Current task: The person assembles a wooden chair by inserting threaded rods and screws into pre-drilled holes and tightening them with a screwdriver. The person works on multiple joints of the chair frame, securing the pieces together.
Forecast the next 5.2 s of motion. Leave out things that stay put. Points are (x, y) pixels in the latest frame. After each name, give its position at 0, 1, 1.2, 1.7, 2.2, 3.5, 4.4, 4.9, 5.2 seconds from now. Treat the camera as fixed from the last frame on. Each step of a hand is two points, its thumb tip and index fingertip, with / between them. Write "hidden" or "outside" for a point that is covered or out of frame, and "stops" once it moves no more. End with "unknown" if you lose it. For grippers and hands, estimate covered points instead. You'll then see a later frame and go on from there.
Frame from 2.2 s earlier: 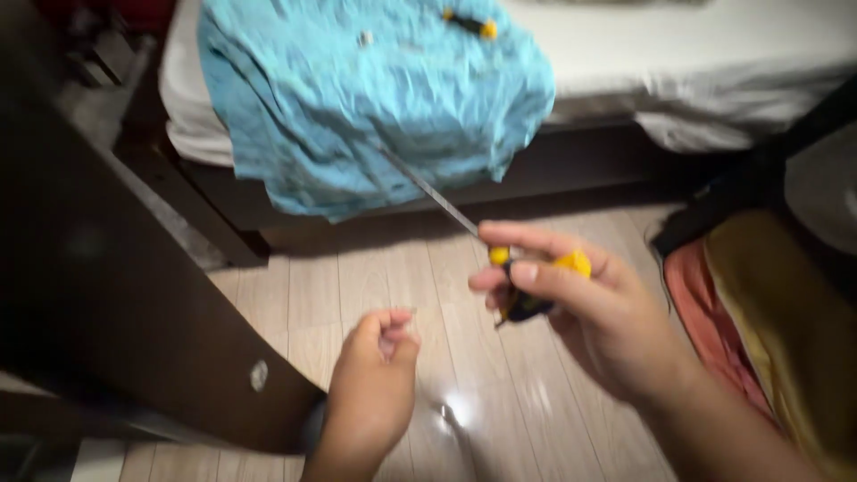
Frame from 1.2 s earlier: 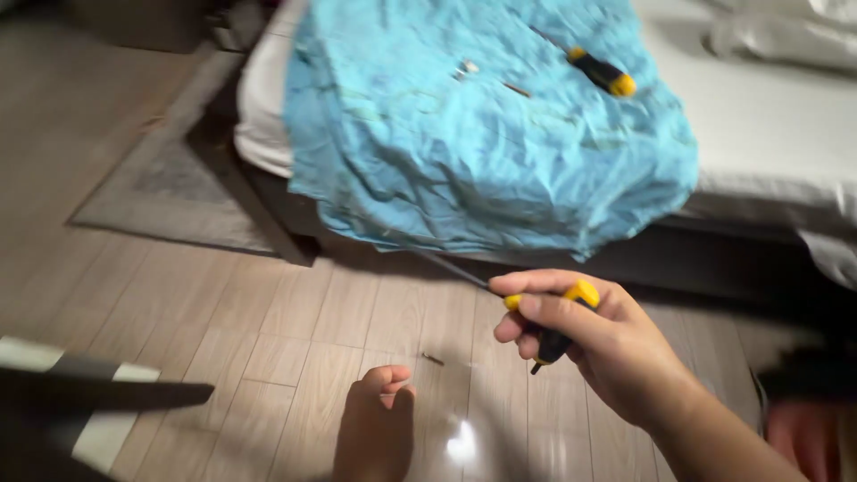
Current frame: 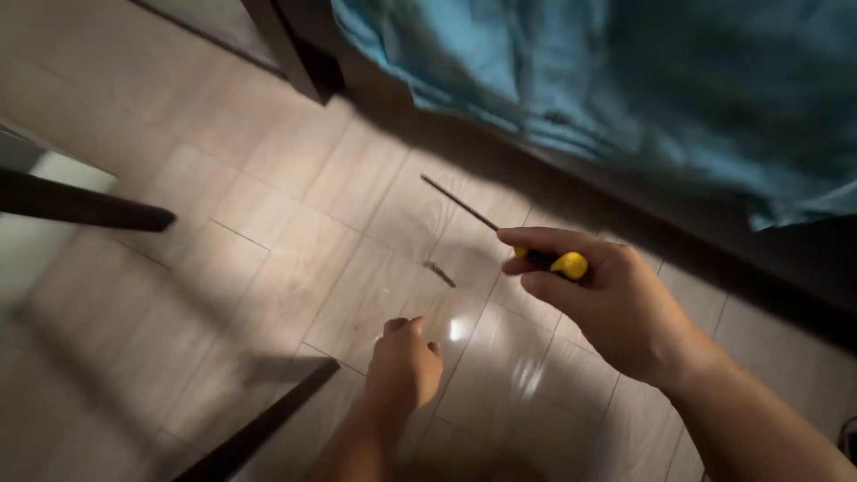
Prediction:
yellow and black T-handle screwdriver: (542, 258) (509, 314) (522, 319) (668, 272) outside hidden hidden hidden hidden
long brass bolt: (441, 274) (389, 310) (432, 292) (510, 219) outside hidden hidden hidden hidden
left hand: (429, 346)/(417, 325) (392, 314)/(382, 311) (431, 300)/(443, 299) (530, 242)/(529, 235) outside unknown
right hand: (525, 285)/(503, 250) (487, 336)/(481, 327) (487, 348)/(476, 312) (569, 306)/(584, 253) outside unknown

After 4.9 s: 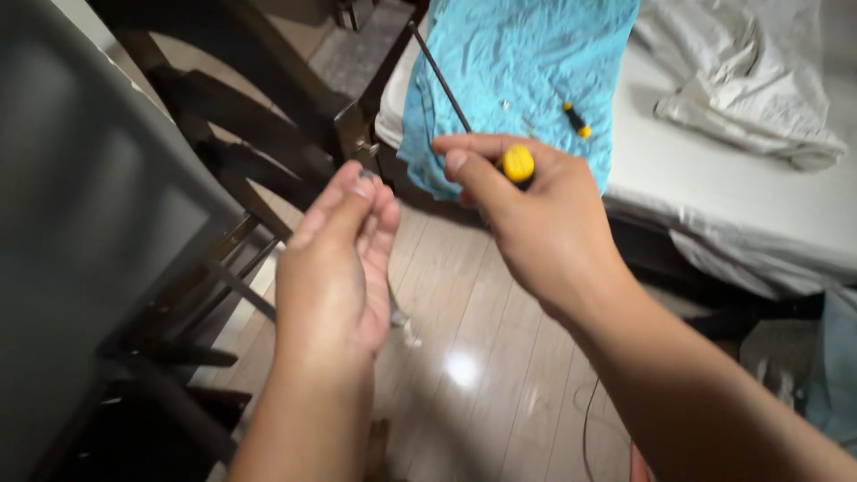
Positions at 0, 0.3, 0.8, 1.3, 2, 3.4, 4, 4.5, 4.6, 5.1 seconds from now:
yellow and black T-handle screwdriver: (506, 161) (495, 173) (478, 183) (498, 198) (499, 187) (501, 186) (485, 189) (476, 204) (481, 200) (481, 195)
long brass bolt: (366, 147) (366, 147) (398, 181) (427, 188) (422, 180) (423, 189) (417, 189) (412, 190) (423, 192) (414, 193)
silver barrel nut: (366, 174) (332, 194) (357, 203) (346, 203) (376, 193) hidden hidden hidden hidden hidden
dark wooden chair top rail: (248, 60) (248, 60) (248, 60) (248, 60) (248, 60) (206, 59) (197, 53) (188, 54) (191, 58) (171, 44)
left hand: (359, 190)/(360, 173) (327, 207)/(331, 189) (359, 212)/(352, 193) (334, 203)/(345, 204) (367, 199)/(365, 183) (324, 85)/(369, 157) (351, 103)/(377, 140) (354, 111)/(397, 152) (362, 115)/(403, 154) (345, 125)/(374, 151)
right hand: (451, 167)/(441, 153) (429, 174)/(428, 150) (417, 179)/(419, 177) (446, 183)/(442, 187) (441, 181)/(437, 185) (440, 202)/(449, 189) (423, 192)/(432, 194) (438, 173)/(430, 204) (443, 167)/(432, 208) (430, 175)/(429, 205)

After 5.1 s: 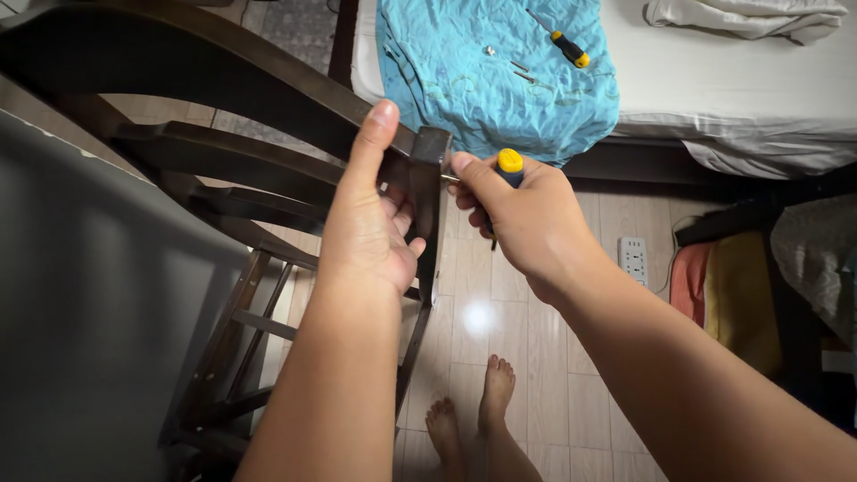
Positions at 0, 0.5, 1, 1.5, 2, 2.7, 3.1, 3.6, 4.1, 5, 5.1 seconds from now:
yellow and black T-handle screwdriver: (506, 174) (518, 191) (530, 203) (496, 181) (498, 178) (514, 198) (498, 185) (509, 177) (520, 178) (529, 188) (535, 185)
long brass bolt: (450, 177) (453, 182) (455, 183) (435, 177) (434, 182) (436, 191) (447, 179) (443, 181) (446, 188) (463, 189) (464, 192)
dark wooden chair top rail: (214, 67) (219, 72) (235, 69) (216, 75) (211, 84) (205, 87) (221, 79) (213, 74) (207, 79) stops
left hand: (379, 122)/(396, 145) (383, 130)/(397, 142) (388, 129)/(389, 155) (364, 130)/(372, 160) (369, 121)/(393, 146) (358, 144)/(371, 150) (371, 137)/(397, 143) (364, 130)/(372, 156) (361, 129)/(370, 159) (375, 133)/(383, 179) (370, 119)/(382, 169)
right hand: (459, 160)/(458, 189) (471, 176)/(461, 189) (473, 198)/(471, 193) (450, 176)/(454, 200) (453, 172)/(457, 189) (465, 180)/(455, 187) (461, 158)/(455, 203) (456, 170)/(459, 190) (459, 197)/(468, 185) (486, 209)/(487, 196) (490, 206)/(492, 196)

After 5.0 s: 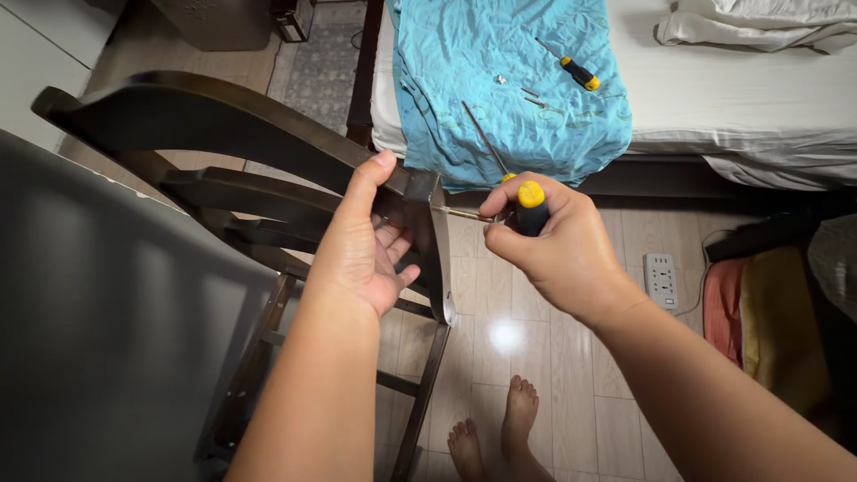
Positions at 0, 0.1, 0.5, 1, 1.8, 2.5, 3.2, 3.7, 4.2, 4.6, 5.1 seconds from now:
yellow and black T-handle screwdriver: (529, 210) (534, 208) (552, 198) (551, 198) (559, 205) (561, 165) (559, 162) (549, 158) (542, 163) (544, 162) (535, 175)
long brass bolt: (465, 213) (466, 215) (471, 208) (469, 204) (480, 200) (456, 153) (474, 146) (461, 135) (456, 141) (456, 139) (448, 155)
silver barrel nut: hidden hidden hidden hidden hidden hidden hidden (400, 213) (382, 224) (357, 233) (362, 228)
dark wooden chair top rail: (228, 123) (226, 121) (223, 159) (203, 172) (208, 186) (206, 185) (214, 167) (252, 124) (203, 174) (196, 182) (196, 182)
left hand: (379, 163)/(391, 202) (375, 151)/(390, 193) (376, 175)/(391, 222) (364, 154)/(380, 155) (353, 152)/(382, 148) (359, 152)/(388, 156) (362, 172)/(384, 166) (373, 193)/(387, 170) (349, 163)/(375, 188) (310, 159)/(343, 195) (365, 228)/(367, 205)
right hand: (488, 232)/(489, 219) (492, 229)/(494, 219) (507, 214)/(507, 205) (507, 212)/(506, 200) (520, 208)/(513, 202) (498, 165)/(499, 146) (513, 168)/(516, 156) (503, 159)/(499, 144) (491, 163)/(485, 146) (492, 162)/(486, 145) (489, 176)/(480, 160)

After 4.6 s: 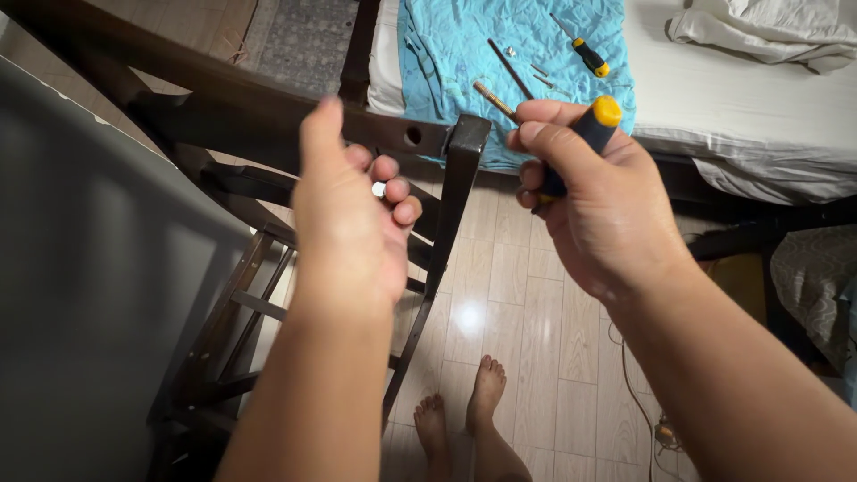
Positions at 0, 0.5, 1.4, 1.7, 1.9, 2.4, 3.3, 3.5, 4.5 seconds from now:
yellow and black T-handle screwdriver: (588, 137) (575, 151) (576, 149) (584, 149) (586, 150) (590, 152) (602, 154) (604, 151) (598, 148)
long brass bolt: (497, 102) (485, 119) (483, 107) (491, 108) (492, 108) (497, 110) (511, 114) (512, 110) (505, 111)
silver barrel nut: (379, 190) (382, 187) (387, 146) (406, 129) (420, 128) (418, 128) (424, 136) (424, 136) hidden
dark wooden chair top rail: (228, 96) (228, 96) (228, 96) (228, 96) (228, 96) (228, 96) (235, 88) (233, 89) (259, 63)
left hand: (337, 102)/(366, 148) (384, 187)/(387, 165) (364, 124)/(398, 118) (401, 140)/(400, 111) (412, 132)/(409, 117) (406, 126)/(409, 120) (384, 113)/(411, 135) (386, 126)/(399, 143) (414, 128)/(421, 135)
right hand: (534, 131)/(527, 113) (527, 146)/(516, 128) (518, 147)/(511, 127) (526, 146)/(519, 126) (527, 148)/(519, 127) (531, 149)/(526, 130) (546, 148)/(538, 127) stops

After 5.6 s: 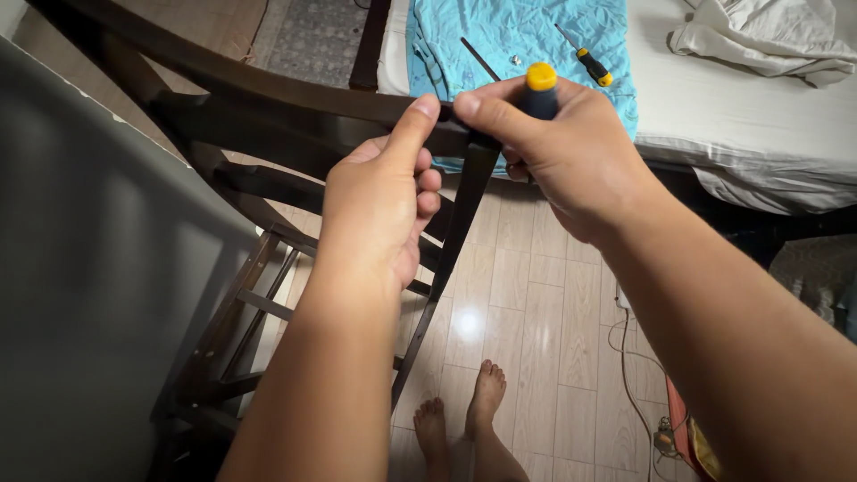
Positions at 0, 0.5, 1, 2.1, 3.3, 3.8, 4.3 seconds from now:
yellow and black T-handle screwdriver: (538, 99) (533, 110) (535, 102) (531, 101) (525, 115) stops
silver barrel nut: hidden hidden (403, 83) (388, 71) (396, 97) (427, 119) (435, 116)
dark wooden chair top rail: (241, 96) (240, 95) (227, 83) (247, 77) (227, 76) (233, 85) (224, 81)
left hand: (431, 100)/(427, 151) (385, 91)/(398, 47) (386, 73)/(372, 52) (362, 75)/(373, 56) (382, 92)/(389, 66) (418, 121)/(414, 99) (432, 119)/(428, 95)
right hand: (472, 102)/(479, 108) (470, 119)/(473, 127) (468, 109)/(473, 115) (461, 106)/(466, 116) (457, 120)/(462, 132) stops

